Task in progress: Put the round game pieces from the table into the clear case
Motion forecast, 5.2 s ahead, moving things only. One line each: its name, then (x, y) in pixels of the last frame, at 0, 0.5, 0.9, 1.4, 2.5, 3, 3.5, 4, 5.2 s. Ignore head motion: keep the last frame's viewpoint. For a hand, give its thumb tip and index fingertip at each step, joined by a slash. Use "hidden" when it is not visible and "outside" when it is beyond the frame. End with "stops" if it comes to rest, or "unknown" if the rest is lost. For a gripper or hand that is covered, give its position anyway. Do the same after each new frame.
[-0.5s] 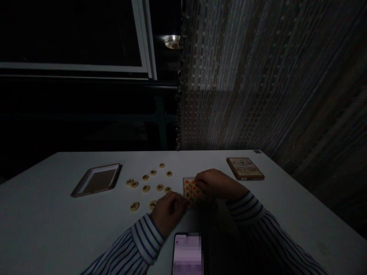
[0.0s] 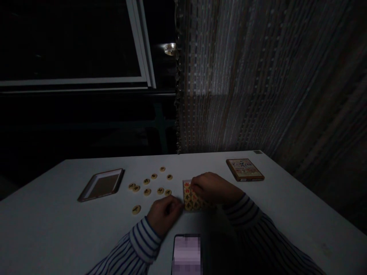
round wooden game piece: hidden hidden hidden hidden (154, 207) (155, 206) (157, 202) (160, 200) (180, 192)
left hand: (181, 205)/(180, 210) (163, 193)/(163, 194) (156, 201)/(156, 195) (156, 206)/(158, 197) (153, 212)/(158, 200) (154, 210)/(160, 198) (157, 206)/(161, 195) (162, 203)/(164, 194) (183, 194)/(181, 188)
right hand: (195, 187)/(195, 189) (192, 184)/(192, 185) (184, 190)/(182, 189) (183, 191)/(180, 190) (184, 188)/(182, 187) (184, 189)/(182, 188) (185, 188)/(184, 189) (186, 186)/(185, 186) (191, 183)/(188, 183)

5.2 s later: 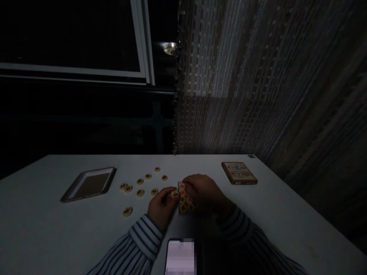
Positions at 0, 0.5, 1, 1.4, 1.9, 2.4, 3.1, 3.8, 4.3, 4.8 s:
round wooden game piece: (175, 194) (178, 197) (180, 198) (183, 198) (185, 197) (186, 198) (186, 197) (191, 192) hidden hidden
left hand: (178, 196)/(176, 190) (182, 198)/(179, 193) (184, 198)/(183, 194) (183, 197)/(183, 195) (184, 198)/(185, 194) (184, 200)/(184, 196) (185, 198)/(184, 194) (176, 195)/(176, 193) (178, 200)/(179, 195) (178, 200)/(180, 196)
right hand: (187, 185)/(183, 185) (195, 194)/(191, 195) (190, 201)/(188, 203) (190, 201)/(187, 203) (189, 200)/(184, 201) (191, 199)/(186, 194) (186, 202)/(183, 199) (193, 196)/(190, 189) (192, 199)/(194, 201) unknown

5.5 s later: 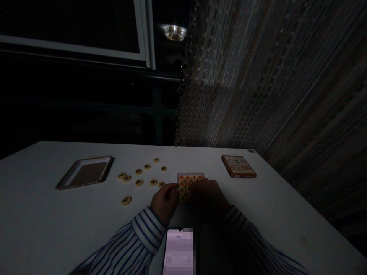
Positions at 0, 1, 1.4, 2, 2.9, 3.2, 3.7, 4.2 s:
left hand: (178, 191)/(179, 186) (178, 191)/(179, 187) (178, 191)/(179, 186) (178, 191)/(179, 186) (178, 189)/(176, 185) (175, 189)/(173, 184) (145, 187)/(143, 182) (132, 198)/(130, 187)
right hand: (193, 196)/(195, 194) (194, 196)/(194, 195) (193, 197)/(194, 195) (193, 193)/(195, 190) (205, 179)/(202, 177) (207, 179)/(203, 176) (204, 181)/(200, 178) (191, 180)/(187, 178)

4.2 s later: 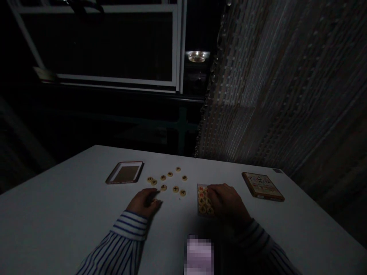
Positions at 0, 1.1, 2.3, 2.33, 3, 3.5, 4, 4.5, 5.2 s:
round wooden game piece: (154, 201) (158, 196) (179, 190) (180, 189) (193, 189) (201, 197) (203, 197) (205, 198) (207, 198)
left hand: (159, 200)/(157, 190) (159, 198)/(161, 190) (186, 193)/(180, 187) (187, 192)/(182, 186) (199, 190)/(195, 186) (203, 195)/(203, 193) (204, 198)/(204, 191) (207, 201)/(204, 197) (206, 202)/(205, 196)
right hand: (211, 192)/(208, 190) (176, 200)/(173, 199) (200, 188)/(195, 184) (201, 187)/(195, 183) (211, 190)/(206, 188) (210, 200)/(207, 200) (209, 201)/(206, 201) (210, 201)/(206, 199) (211, 201)/(207, 197)

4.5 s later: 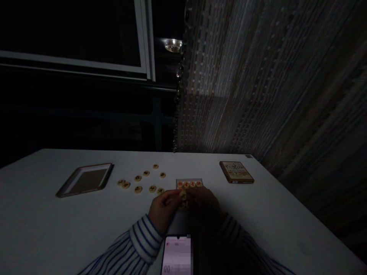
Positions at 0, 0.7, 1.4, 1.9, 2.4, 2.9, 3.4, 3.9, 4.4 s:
round wooden game piece: (183, 193) (184, 193) (184, 194) (183, 194) (185, 194) (199, 188) (197, 190) (197, 191) hidden
right hand: (188, 196)/(185, 194) (189, 195)/(185, 192) (188, 195)/(182, 195) (186, 199)/(181, 194) (186, 199)/(184, 195) (200, 192)/(198, 185) (199, 196)/(198, 188) (198, 196)/(197, 193) (198, 196)/(198, 197)

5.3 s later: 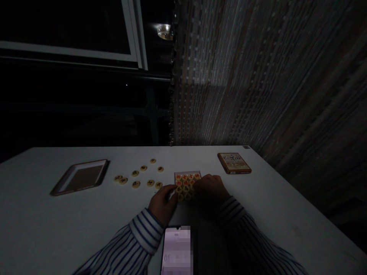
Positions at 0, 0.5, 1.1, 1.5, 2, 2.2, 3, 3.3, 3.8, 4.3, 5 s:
right hand: (197, 189)/(196, 189) (198, 189)/(197, 189) (197, 190)/(195, 189) (197, 191)/(195, 189) (197, 191)/(196, 189) (197, 192)/(195, 188) (200, 196)/(200, 194) (200, 198)/(199, 196) (199, 197)/(199, 195) (204, 195)/(202, 191) (211, 182)/(206, 178)

